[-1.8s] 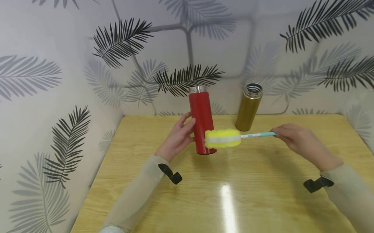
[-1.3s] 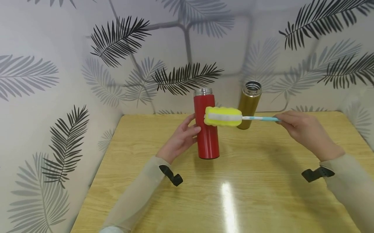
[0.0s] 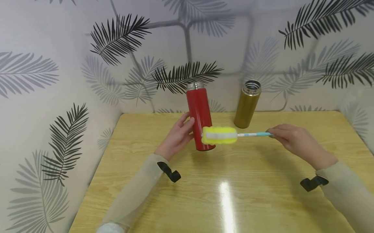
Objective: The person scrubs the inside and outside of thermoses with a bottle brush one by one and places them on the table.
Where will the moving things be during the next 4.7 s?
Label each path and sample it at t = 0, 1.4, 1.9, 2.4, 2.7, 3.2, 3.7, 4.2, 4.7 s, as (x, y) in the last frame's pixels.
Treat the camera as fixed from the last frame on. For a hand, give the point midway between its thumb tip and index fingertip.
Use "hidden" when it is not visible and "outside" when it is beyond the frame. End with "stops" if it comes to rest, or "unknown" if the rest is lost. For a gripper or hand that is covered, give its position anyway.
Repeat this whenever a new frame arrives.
red thermos: (200, 117) (202, 126) (200, 122) (197, 117) (200, 119) (206, 127) (206, 125) (202, 118) (204, 120)
bottle brush with yellow sponge and teal handle: (243, 135) (244, 111) (240, 127) (239, 142) (241, 138) (244, 118) (242, 115) (240, 140) (242, 133)
left hand: (196, 114) (200, 120) (195, 117) (194, 114) (196, 117) (201, 122) (202, 119) (197, 115) (198, 116)
right hand: (264, 133) (267, 118) (262, 128) (261, 136) (263, 134) (266, 124) (264, 124) (260, 136) (263, 133)

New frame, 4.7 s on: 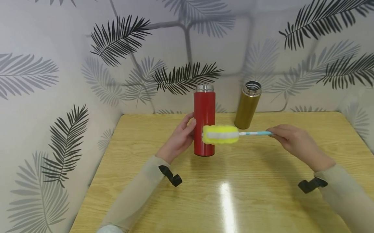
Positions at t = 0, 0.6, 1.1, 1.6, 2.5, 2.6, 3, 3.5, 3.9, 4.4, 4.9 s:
red thermos: (205, 120) (207, 127) (204, 121) (199, 114) (203, 125) (203, 125) (206, 125) (203, 121) (200, 118) (197, 116) (193, 115)
bottle brush with yellow sponge and teal handle: (243, 133) (247, 116) (243, 124) (244, 144) (247, 116) (247, 114) (247, 113) (242, 127) (242, 136) (243, 143) (245, 148)
left hand: (198, 117) (205, 123) (199, 117) (193, 115) (200, 123) (199, 123) (201, 123) (200, 122) (199, 119) (195, 117) (191, 117)
right hand: (263, 133) (268, 122) (263, 127) (264, 137) (266, 121) (266, 119) (265, 119) (260, 131) (260, 137) (262, 140) (266, 142)

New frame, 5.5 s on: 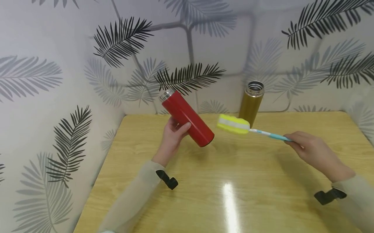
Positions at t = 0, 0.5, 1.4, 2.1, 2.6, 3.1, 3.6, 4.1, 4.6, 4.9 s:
red thermos: (187, 118) (190, 117) (193, 114) (194, 115) (180, 115) (158, 116) (136, 113) (132, 114) (134, 113) (136, 112)
bottle brush with yellow sponge and teal handle: (259, 132) (243, 138) (241, 134) (241, 135) (249, 145) (267, 147) (274, 142) (282, 138) (283, 141) (284, 142)
left hand: (188, 117) (192, 117) (193, 116) (195, 116) (183, 117) (164, 117) (143, 114) stops
right hand: (278, 140) (264, 137) (262, 133) (262, 135) (267, 142) (288, 143) (300, 135) (308, 126) stops

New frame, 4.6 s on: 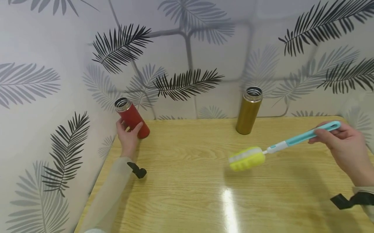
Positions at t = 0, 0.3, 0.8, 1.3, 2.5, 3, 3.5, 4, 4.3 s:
gold thermos: (249, 111) (249, 111) (249, 111) (249, 111) (249, 111) (249, 111) (249, 110) (250, 112) (247, 120)
bottle brush with yellow sponge and teal handle: (282, 146) (283, 146) (287, 143) (294, 137) (312, 131) (317, 129) (316, 131) stops
left hand: (139, 118) (140, 118) (138, 120) (167, 124) (226, 116) (237, 111) (243, 109) (247, 111) (244, 118)
right hand: (305, 129) (304, 129) (307, 124) (316, 115) (330, 107) (336, 105) (335, 106) (335, 108) (334, 110)

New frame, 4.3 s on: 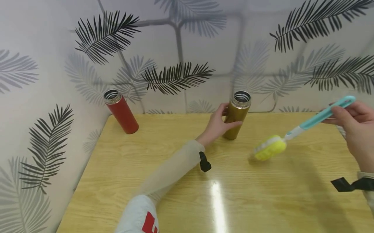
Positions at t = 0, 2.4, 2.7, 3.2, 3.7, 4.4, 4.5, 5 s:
gold thermos: (237, 116) (212, 132) (212, 132) (215, 133) (217, 134) (218, 130) (218, 128) (216, 128)
bottle brush with yellow sponge and teal handle: (300, 129) hidden (278, 87) (275, 87) (271, 91) (276, 94) (280, 93) (269, 98)
left hand: (234, 113) (211, 129) (211, 129) (216, 127) (218, 127) stops

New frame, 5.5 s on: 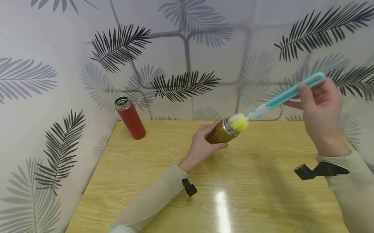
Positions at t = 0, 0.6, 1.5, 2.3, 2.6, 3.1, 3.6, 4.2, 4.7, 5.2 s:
gold thermos: (221, 133) (229, 129) (222, 132) (224, 132) (222, 133) (223, 132) (221, 134) (220, 134) (210, 134) (210, 132)
bottle brush with yellow sponge and teal handle: (264, 109) (243, 120) (244, 121) (239, 125) (247, 120) (254, 115) (265, 109) (283, 102) (299, 92) (297, 91)
left hand: (223, 131) (227, 129) (222, 131) (223, 131) (221, 132) (220, 134) (218, 135) (219, 135) (212, 129) (209, 121)
right hand: (292, 89) (264, 103) (265, 106) (255, 112) (266, 102) (274, 98) (286, 93) (307, 85) (333, 76) (327, 84)

